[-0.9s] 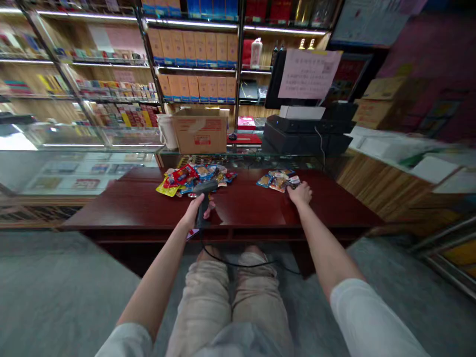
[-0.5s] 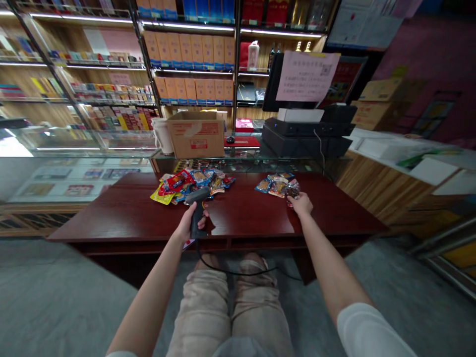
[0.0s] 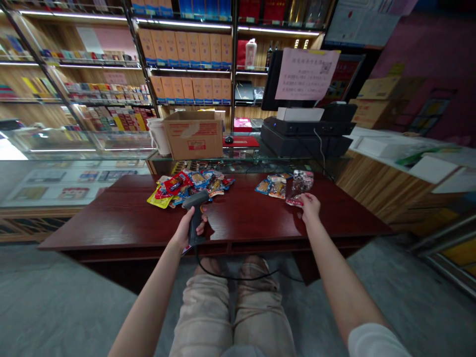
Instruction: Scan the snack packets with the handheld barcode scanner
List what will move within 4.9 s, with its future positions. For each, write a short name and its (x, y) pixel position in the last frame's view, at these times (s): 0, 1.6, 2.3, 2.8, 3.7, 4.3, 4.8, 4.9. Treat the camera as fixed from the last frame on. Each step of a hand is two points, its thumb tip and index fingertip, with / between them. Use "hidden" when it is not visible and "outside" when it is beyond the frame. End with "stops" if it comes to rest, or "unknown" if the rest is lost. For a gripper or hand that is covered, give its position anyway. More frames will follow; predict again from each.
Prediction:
handheld barcode scanner: (196, 210) (218, 198) (193, 185) (192, 190) (215, 188) (218, 191) stops
clear packet of dark snack: (299, 186) (266, 183) (282, 183) stops
orange and white snack packet: (215, 185) (215, 185) (215, 185) (216, 185) (255, 186) (265, 184) (271, 189) (268, 189)
left hand: (196, 206)/(205, 211) (217, 191)/(226, 200) (189, 179)/(200, 192) (188, 183)/(199, 192) (213, 180)/(221, 192) (216, 183)/(226, 192) stops
right hand: (301, 193)/(304, 195) (266, 188)/(268, 182) (274, 185)/(288, 176) (212, 189)/(216, 183) (258, 192)/(259, 184) (266, 185)/(267, 179) (273, 175)/(269, 181) (268, 178)/(264, 182)

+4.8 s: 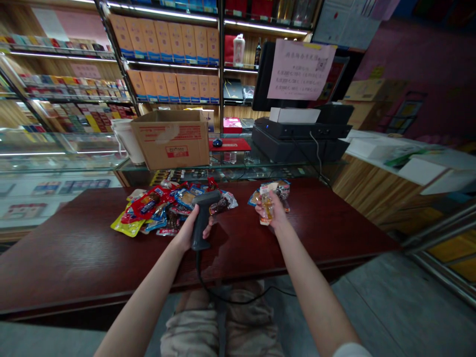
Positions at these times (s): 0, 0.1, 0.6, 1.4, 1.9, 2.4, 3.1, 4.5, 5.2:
handheld barcode scanner: (202, 213) (203, 214) (206, 215) (198, 211) (174, 205) (174, 206) (208, 214) (195, 215) (170, 210)
orange and white snack packet: (267, 204) (263, 203) (251, 198) (264, 197) (282, 202) (292, 222) stops
clear packet of dark snack: (224, 203) (224, 203) (224, 203) (224, 203) (224, 203) (212, 203) (245, 212) (255, 203) (274, 204)
left hand: (199, 204)/(211, 215) (199, 205)/(210, 216) (202, 205)/(215, 216) (197, 205)/(211, 212) (174, 194)/(185, 201) (171, 198)/(185, 204) (207, 204)/(218, 212) (192, 203)/(205, 214) (164, 200)/(180, 206)
right hand: (270, 190)/(264, 195) (263, 193)/(259, 196) (252, 197)/(250, 198) (265, 193)/(268, 188) (262, 195)/(269, 184) (223, 206)/(234, 198) (251, 195)/(252, 193) (252, 194)/(266, 181) (212, 188)/(220, 185)

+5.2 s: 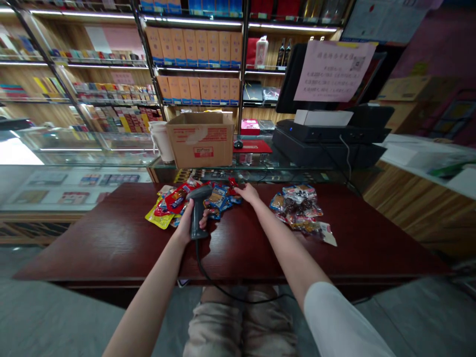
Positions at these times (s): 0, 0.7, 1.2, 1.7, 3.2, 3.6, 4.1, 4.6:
handheld barcode scanner: (198, 206) (199, 208) (201, 209) (211, 218) (202, 212) (211, 219) (215, 223) (218, 225)
small red snack packet: (234, 185) (238, 192) (247, 187) (248, 195) (281, 196) stops
blue-edged tofu snack packet: (234, 198) (234, 198) (234, 198) (234, 198) hidden (266, 211) (256, 214) (276, 205)
left hand: (193, 197)/(207, 204) (195, 198)/(210, 205) (198, 199)/(211, 207) (209, 207)/(217, 223) (199, 202)/(213, 212) (210, 210)/(222, 218) (215, 214)/(227, 222) (218, 215)/(228, 225)
right hand: (234, 189)/(241, 186) (236, 193)/(240, 187) (247, 190)/(251, 186) (249, 199)/(253, 194) unknown

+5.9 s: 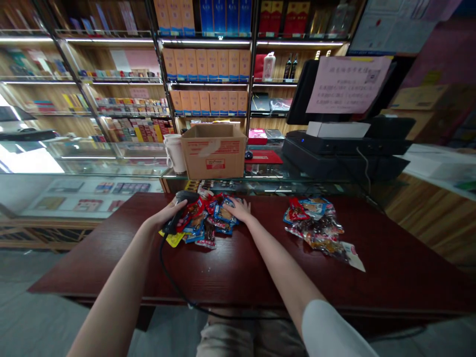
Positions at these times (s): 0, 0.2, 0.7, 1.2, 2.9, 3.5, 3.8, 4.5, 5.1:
handheld barcode scanner: (181, 206) (186, 211) (199, 211) (248, 210) hidden (234, 209) (243, 215) (241, 215) (224, 212)
blue-edged tofu snack packet: (227, 210) (235, 215) (256, 218) (283, 206) (326, 213) (326, 213) (326, 213) (326, 213) hidden
small red snack packet: hidden hidden hidden hidden (239, 211) (268, 211) (273, 212) (298, 202) (322, 210)
left hand: (191, 201)/(187, 205) (199, 207)/(194, 213) (212, 203)/(206, 211) (254, 203)/(257, 215) unknown
right hand: (224, 205)/(230, 197) (229, 214)/(234, 205) (254, 209)/(258, 211) (280, 208)/(282, 201) (243, 206)/(254, 208) (270, 207)/(269, 203) (275, 208)/(277, 205) (299, 199)/(301, 195) (259, 215)/(265, 208)

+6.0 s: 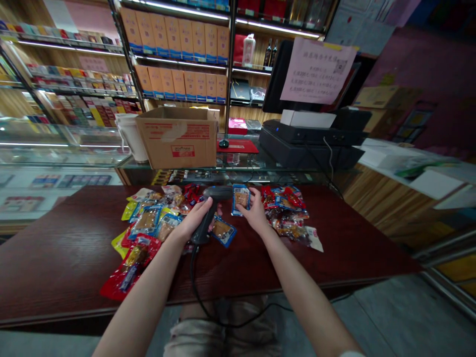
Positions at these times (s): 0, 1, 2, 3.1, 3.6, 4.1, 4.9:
handheld barcode scanner: (209, 208) (200, 202) (197, 202) (203, 206) (189, 204) (195, 198) (205, 207)
blue-edged tofu snack packet: (241, 199) (287, 195) (283, 194) hidden hidden hidden hidden
blue-edged tofu snack packet: (222, 231) (222, 231) (252, 195) hidden (284, 193) (280, 195) (280, 195)
blue-edged tofu snack packet: hidden (213, 214) (213, 214) (213, 214) (213, 214) (217, 215) (248, 193)
left hand: (214, 197)/(222, 208) (198, 188)/(213, 199) (196, 189)/(211, 199) (205, 195)/(214, 208) (196, 189)/(198, 203) (192, 184)/(206, 194) (205, 196)/(216, 206)
right hand: (237, 205)/(247, 189) (287, 191)/(296, 183) (251, 199)/(259, 193) unknown

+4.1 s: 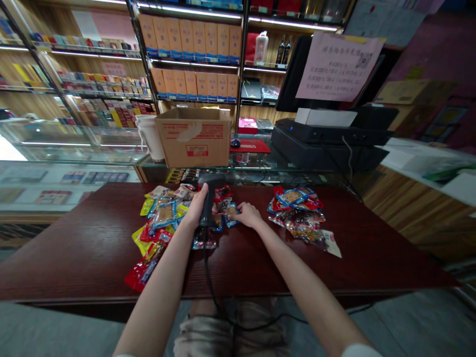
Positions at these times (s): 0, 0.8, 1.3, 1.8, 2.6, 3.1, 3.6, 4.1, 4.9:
handheld barcode scanner: (209, 196) (220, 206) (224, 208) (223, 206) (224, 205) (192, 198) (155, 215) (191, 195) (219, 200)
blue-edged tofu snack packet: (231, 214) (265, 193) (262, 191) (263, 189) (251, 193) (293, 191) (289, 196) stops
clear packet of dark snack: hidden (233, 209) (233, 209) (233, 209) (233, 209) (233, 209) (233, 209) (229, 208) (251, 191)
left hand: (207, 183)/(219, 193) (221, 195)/(230, 206) (225, 197)/(233, 210) (222, 195)/(232, 211) (225, 194)/(233, 208) (196, 189)/(201, 203) (152, 203)/(169, 216) (188, 181)/(199, 192) (218, 188)/(229, 198)
right hand: (229, 218)/(236, 211) (266, 191)/(265, 188) (264, 190)/(263, 188) (270, 187)/(264, 188) (258, 194)/(253, 199) (296, 190)/(294, 186) (249, 200)/(251, 193) (233, 211)/(239, 195) (250, 200)/(249, 190)

